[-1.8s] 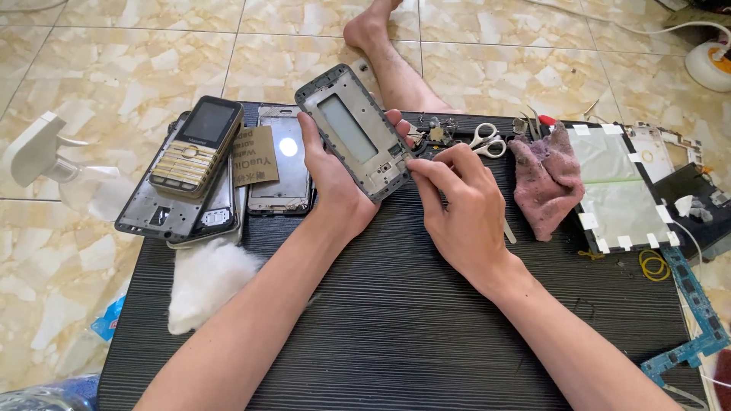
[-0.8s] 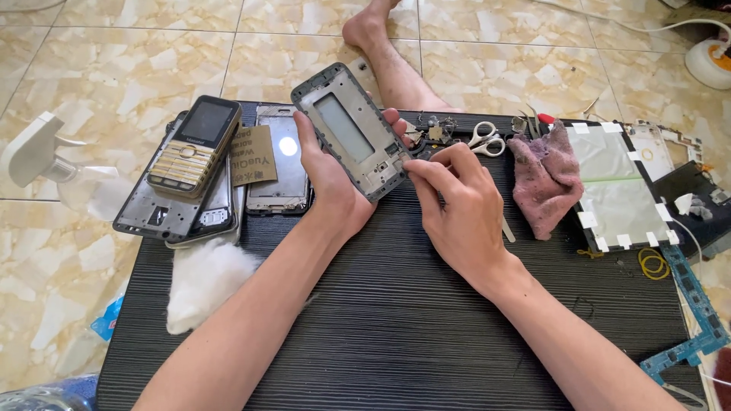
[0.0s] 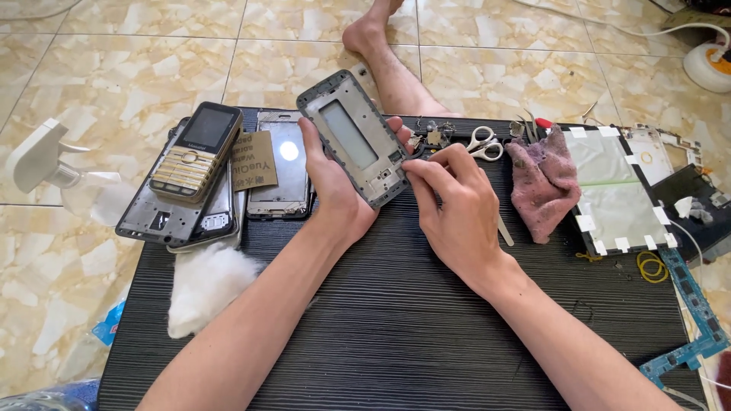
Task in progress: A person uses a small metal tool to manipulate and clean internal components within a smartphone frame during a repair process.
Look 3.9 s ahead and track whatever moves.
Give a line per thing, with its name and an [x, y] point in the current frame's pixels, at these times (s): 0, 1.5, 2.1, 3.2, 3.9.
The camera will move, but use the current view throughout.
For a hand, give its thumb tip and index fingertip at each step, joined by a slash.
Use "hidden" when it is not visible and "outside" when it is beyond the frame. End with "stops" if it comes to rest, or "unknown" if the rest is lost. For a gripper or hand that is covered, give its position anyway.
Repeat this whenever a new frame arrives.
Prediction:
metal tweezers: [503, 228] [474, 179] [471, 167] [433, 184] [432, 191]
small dirty cotton wad: hidden [445, 170] [445, 170] [404, 166] [398, 168]
left hand: [292, 114]/[372, 107] [286, 114]/[358, 97] stops
right hand: [412, 170]/[401, 166] [471, 178]/[488, 173] [472, 173]/[483, 169] [428, 184]/[421, 174] [424, 188]/[414, 181]

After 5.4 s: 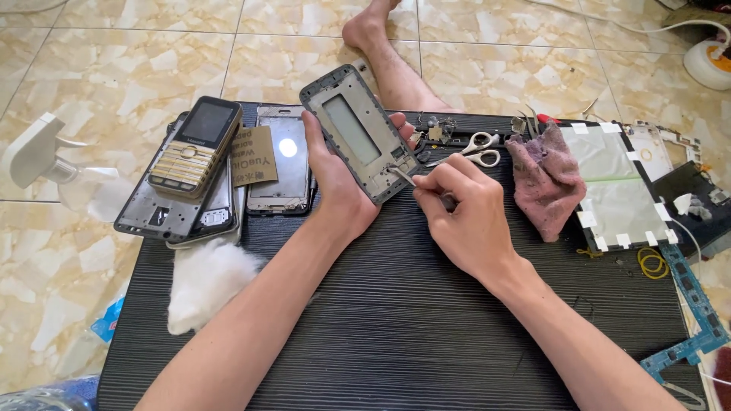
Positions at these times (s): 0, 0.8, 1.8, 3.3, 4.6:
metal tweezers: [425, 190] [430, 181] [415, 190] [410, 180] [411, 182]
left hand: [296, 109]/[370, 100] [389, 167]/[386, 114] [298, 106]/[372, 103] [330, 98]/[383, 107] [299, 107]/[375, 106]
right hand: [418, 185]/[418, 189] [428, 181]/[422, 174] [416, 183]/[418, 198] [419, 177]/[416, 197] [417, 181]/[421, 201]

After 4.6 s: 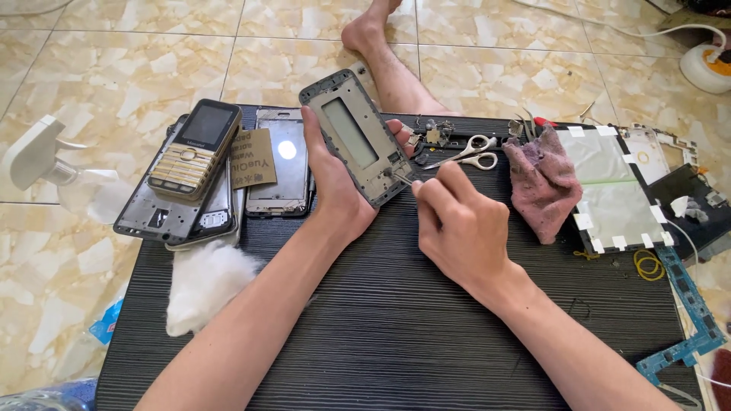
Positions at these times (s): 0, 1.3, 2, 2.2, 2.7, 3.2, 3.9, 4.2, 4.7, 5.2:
gray smartphone frame: [356, 137] [355, 137] [354, 134] [356, 136] [362, 139] [405, 161] [413, 179] [414, 179] [413, 184] [412, 187]
metal tweezers: [411, 184] [425, 178] [412, 191] [419, 188] [391, 199] [406, 187] [418, 185] [425, 174] [432, 167] [417, 193]
small dirty cotton wad: [389, 172] [404, 160] [392, 177] [396, 174] [368, 187] [379, 176] [392, 176] [401, 161] [409, 154] [390, 183]
left hand: [300, 110]/[375, 108] [296, 112]/[372, 105] [289, 113]/[367, 100] [288, 116]/[366, 100] [301, 113]/[378, 107] [379, 114]/[434, 124] [397, 130]/[423, 154] [398, 131]/[425, 154] [399, 136]/[425, 159] [398, 138]/[426, 162]
right hand: [417, 183]/[421, 204] [428, 175]/[431, 194] [415, 189]/[421, 208] [421, 187]/[427, 202] [396, 197]/[399, 215] [416, 195]/[414, 192] [421, 185]/[425, 203] [429, 173]/[436, 189] [436, 168]/[440, 185] [424, 191]/[426, 211]

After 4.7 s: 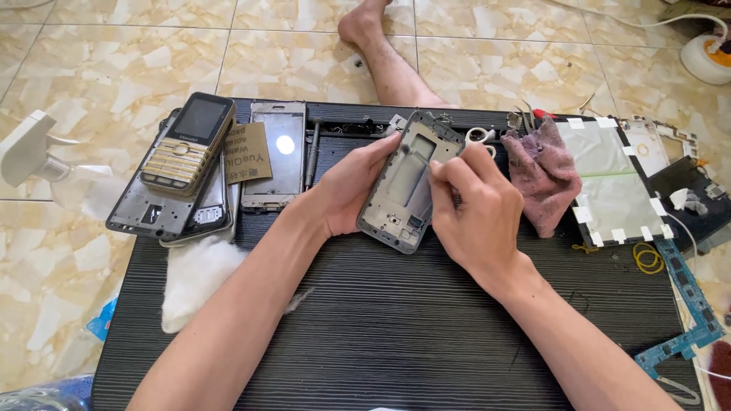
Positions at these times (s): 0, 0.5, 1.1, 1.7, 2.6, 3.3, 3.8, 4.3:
gray smartphone frame: [410, 180] [410, 183] [411, 177] [402, 156] [371, 141] [365, 138] [361, 136] [358, 136]
metal tweezers: [429, 163] [414, 190] [417, 170] [402, 183] [405, 192] [435, 180] [432, 185] [425, 187]
small dirty cotton wad: [405, 150] [387, 180] [391, 159] [375, 175] hidden [412, 166] [409, 169] [401, 173]
left hand: [396, 132]/[422, 155] [395, 135]/[424, 158] [391, 129]/[421, 148] [379, 108]/[429, 116] [317, 110]/[385, 101] [311, 114]/[377, 100] [306, 115]/[371, 99] [301, 115]/[368, 99]
right hand: [433, 164]/[438, 181] [421, 187]/[423, 208] [421, 173]/[428, 191] [408, 179]/[414, 201] [406, 191]/[409, 207] [439, 182]/[444, 194] [435, 185]/[439, 196] [429, 184]/[435, 203]

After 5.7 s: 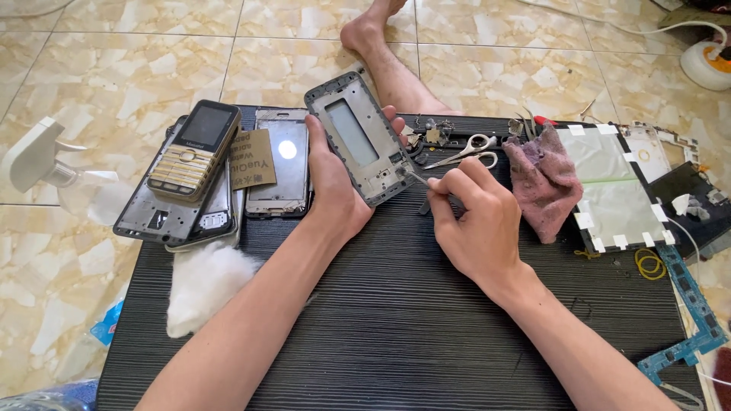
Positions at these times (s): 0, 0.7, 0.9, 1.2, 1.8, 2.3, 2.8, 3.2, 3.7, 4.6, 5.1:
gray smartphone frame: [360, 138] [364, 137] [365, 137] [368, 139] [367, 137] [373, 155] [388, 171] [391, 174] [398, 179] [392, 174] [393, 174]
metal tweezers: [427, 183] [423, 187] [421, 188] [415, 191] [442, 169] [474, 185] [481, 190] [487, 194] [499, 200] stops
small dirty cotton wad: [403, 170] [400, 173] [391, 176] [386, 177] [421, 159] [441, 164] [441, 166] hidden hidden hidden hidden
left hand: [304, 117]/[370, 102] [309, 114]/[374, 100] [314, 112]/[372, 99] [315, 105]/[375, 97] [319, 99]/[374, 93] [347, 101]/[398, 110] [369, 119]/[410, 120] [378, 124]/[405, 100] [388, 141]/[418, 122] [380, 134]/[408, 124] [379, 135]/[403, 128]
right hand: [431, 184]/[436, 198] [429, 185]/[431, 201] [424, 184]/[426, 202] [418, 188]/[417, 204] [441, 170]/[445, 185] [473, 190]/[470, 181] [472, 189]/[469, 175] [433, 209]/[434, 204] [392, 187]/[391, 174] [371, 179]/[365, 178] [371, 185]/[364, 183]

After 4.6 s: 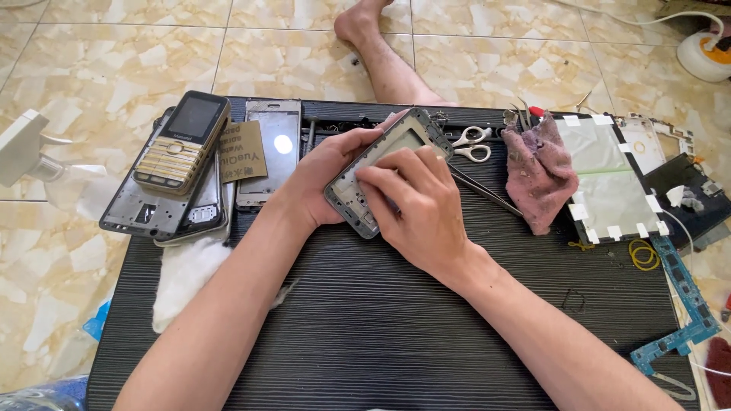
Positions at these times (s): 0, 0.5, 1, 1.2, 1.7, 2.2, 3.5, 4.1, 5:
gray smartphone frame: [386, 169] [387, 169] [385, 177] [390, 199] [403, 194] [402, 204] [405, 210] stops
left hand: [373, 129]/[401, 119] [372, 130]/[397, 123] [366, 127]/[380, 140] [377, 120]/[413, 159] [351, 104]/[399, 148] [357, 105]/[399, 155] [386, 208]/[402, 170] [395, 210]/[402, 160] [391, 210]/[402, 156]
right hand: [363, 174]/[357, 173] [364, 180]/[356, 178] [371, 176]/[364, 177] [390, 162]/[381, 162] [417, 154]/[409, 151] [404, 154]/[391, 149] [393, 160]/[383, 160] [400, 153]/[391, 154] [395, 160]/[386, 160]

